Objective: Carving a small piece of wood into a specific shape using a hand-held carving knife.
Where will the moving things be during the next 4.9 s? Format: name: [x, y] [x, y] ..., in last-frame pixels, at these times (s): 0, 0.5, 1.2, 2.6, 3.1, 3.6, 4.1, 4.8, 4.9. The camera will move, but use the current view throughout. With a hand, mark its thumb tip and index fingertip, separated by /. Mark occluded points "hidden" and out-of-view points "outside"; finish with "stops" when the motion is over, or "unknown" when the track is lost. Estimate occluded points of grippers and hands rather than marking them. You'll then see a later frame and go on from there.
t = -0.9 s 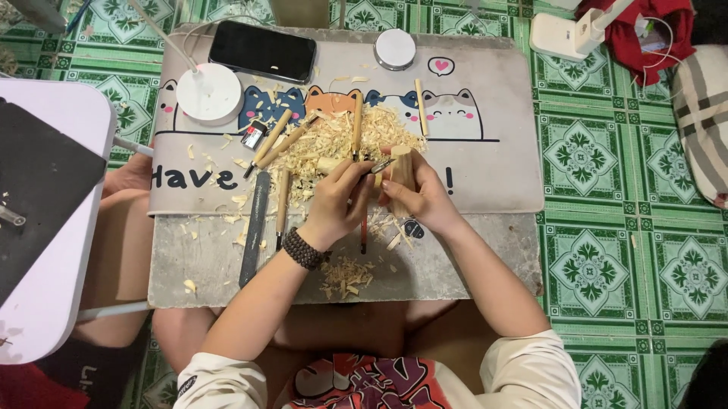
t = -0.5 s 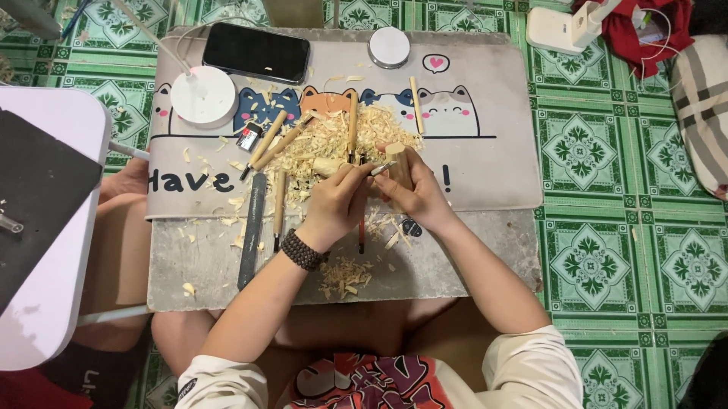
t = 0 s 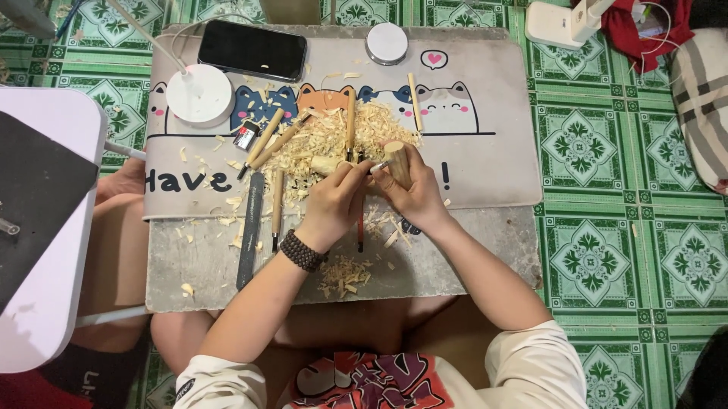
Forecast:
left hand: [366, 177]/[373, 165] [366, 178]/[373, 165] [365, 180]/[371, 166] [369, 177]/[374, 162] [369, 184]/[376, 168] [364, 186]/[376, 171] [362, 191]/[371, 178] stops
right hand: [375, 169]/[384, 143] [375, 171]/[385, 165] [377, 164]/[385, 174] [378, 161]/[390, 180] [376, 169]/[387, 168] [376, 167]/[390, 175] stops

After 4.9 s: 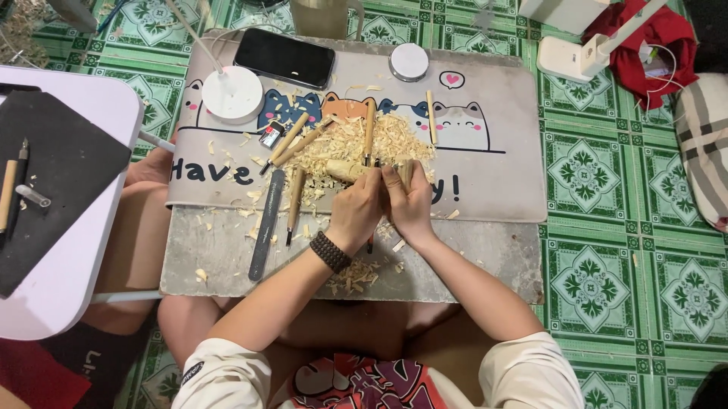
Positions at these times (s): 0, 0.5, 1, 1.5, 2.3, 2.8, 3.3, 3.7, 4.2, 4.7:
left hand: [377, 195]/[380, 185] [381, 193]/[380, 186] [383, 181]/[379, 181] [382, 182]/[382, 185] [381, 183]/[380, 187] [387, 189]/[382, 191] [385, 189]/[382, 190] [383, 185]/[385, 191] [382, 183]/[384, 182] [388, 188]/[382, 191]
right hand: [388, 166]/[401, 183] [388, 166]/[399, 183] [389, 162]/[404, 182] [392, 169]/[399, 175] [391, 174]/[395, 171] [386, 174]/[395, 164] [385, 174]/[395, 173] [387, 173]/[401, 179] [382, 171]/[391, 183] [387, 171]/[394, 166]

